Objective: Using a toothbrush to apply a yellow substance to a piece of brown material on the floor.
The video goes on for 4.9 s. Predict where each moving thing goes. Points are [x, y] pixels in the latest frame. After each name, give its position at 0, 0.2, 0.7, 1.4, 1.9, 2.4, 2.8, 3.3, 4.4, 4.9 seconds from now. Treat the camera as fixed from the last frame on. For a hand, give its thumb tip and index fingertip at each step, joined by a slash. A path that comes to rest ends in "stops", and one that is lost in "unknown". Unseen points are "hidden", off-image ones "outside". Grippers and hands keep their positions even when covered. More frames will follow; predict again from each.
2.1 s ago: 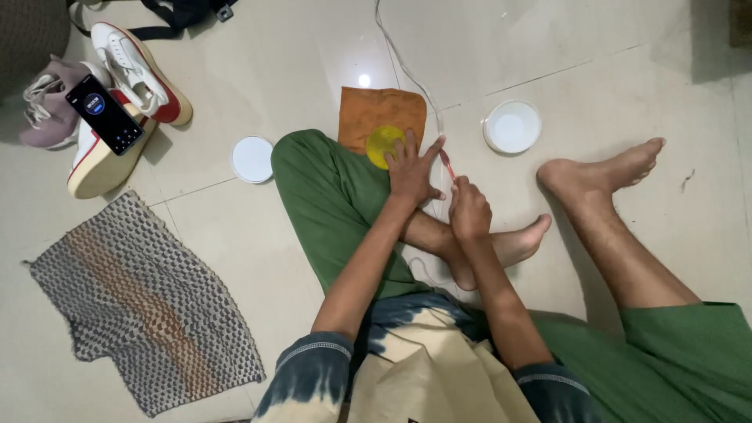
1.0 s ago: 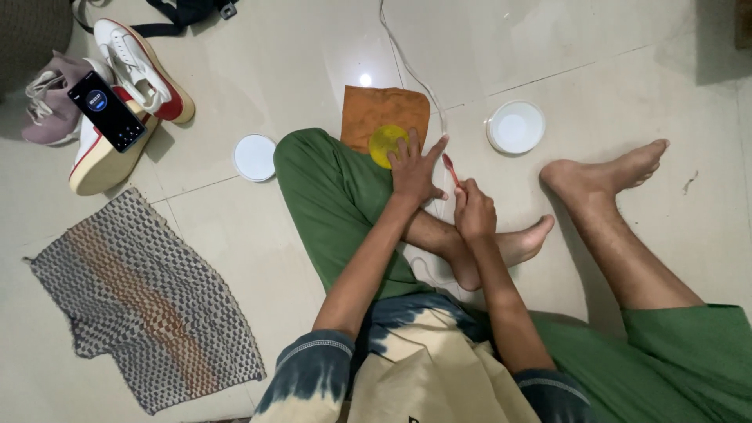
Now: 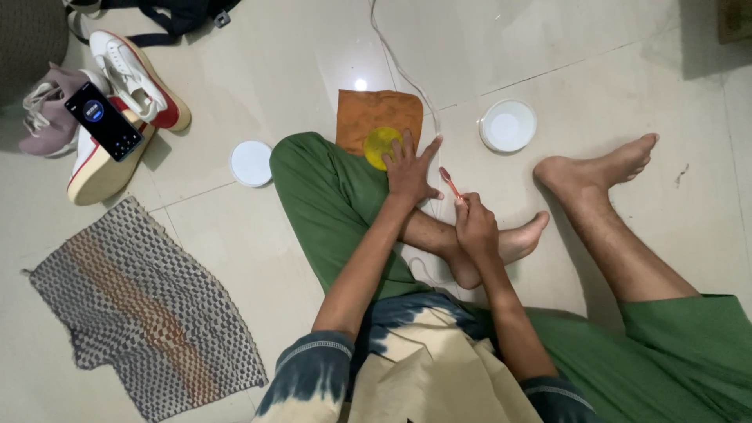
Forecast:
right hand: [459, 201]/[462, 200] [465, 207]/[468, 211] [465, 204]/[468, 214] [467, 205]/[468, 213] [462, 207]/[465, 215] [462, 207]/[466, 215] [462, 200]/[465, 205] [463, 203]/[467, 213] [457, 195]/[459, 205] [458, 196]/[459, 205]

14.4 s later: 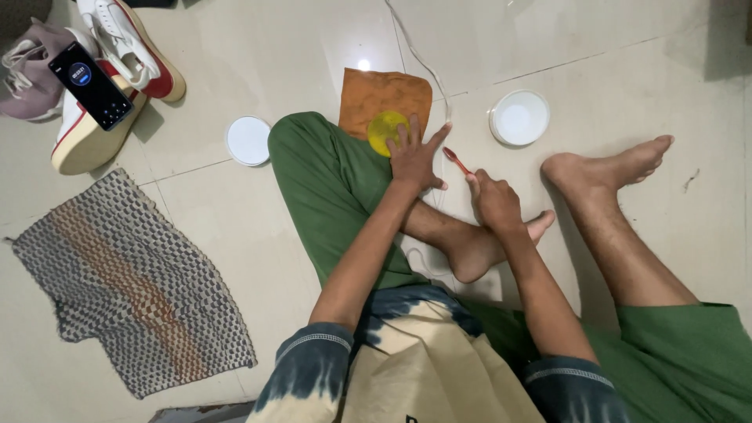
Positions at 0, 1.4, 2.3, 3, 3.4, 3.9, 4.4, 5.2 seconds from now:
red toothbrush: [462, 166] [456, 182] [458, 189] [455, 192] [456, 163] [457, 190] [453, 168] [454, 181]
right hand: [469, 174]/[478, 190] [461, 190]/[470, 204] [466, 222]/[464, 196] [459, 221]/[456, 203] [463, 188]/[460, 173] [465, 214]/[461, 200] [460, 193]/[456, 178] [461, 202]/[458, 191]

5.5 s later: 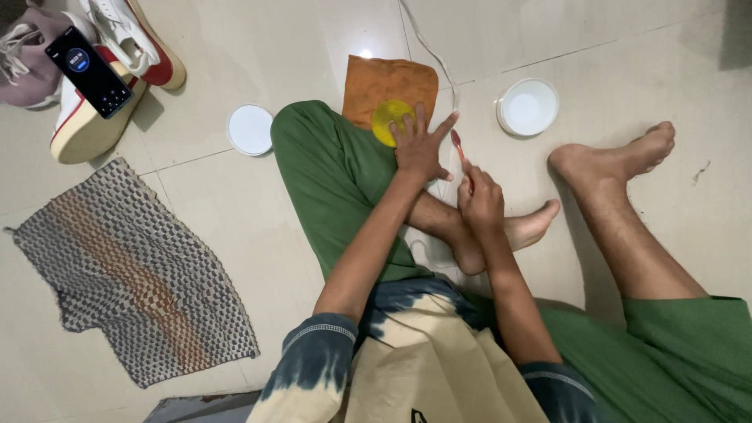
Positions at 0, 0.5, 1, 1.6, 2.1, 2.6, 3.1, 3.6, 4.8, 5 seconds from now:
red toothbrush: [462, 155] [471, 170] [466, 159] [470, 148] [473, 160] [471, 171] [470, 155] [468, 148] [468, 163] [468, 148]
right hand: [467, 178]/[464, 164] [486, 189]/[477, 176] [486, 176]/[477, 169] [487, 165]/[479, 154] [489, 171]/[483, 166] [489, 184]/[482, 178] [486, 172]/[478, 164] [481, 164]/[475, 157] [484, 174]/[485, 168] [480, 166]/[476, 158]

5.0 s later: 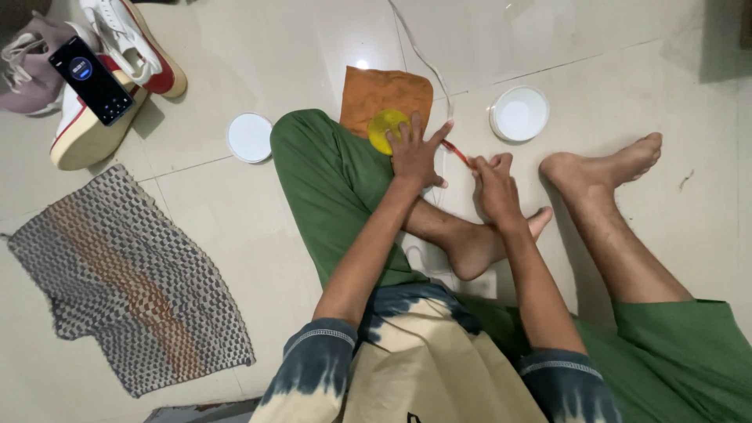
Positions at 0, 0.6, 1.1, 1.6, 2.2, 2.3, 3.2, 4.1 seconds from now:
red toothbrush: [463, 156] [463, 158] [466, 172] [465, 185] [464, 183] [464, 185] [462, 155] [461, 173]
right hand: [475, 173]/[470, 166] [479, 173]/[474, 168] [481, 185]/[474, 180] [480, 200]/[476, 196] [480, 195]/[476, 195] [481, 198]/[477, 198] [476, 171]/[473, 166] [475, 189]/[469, 183]

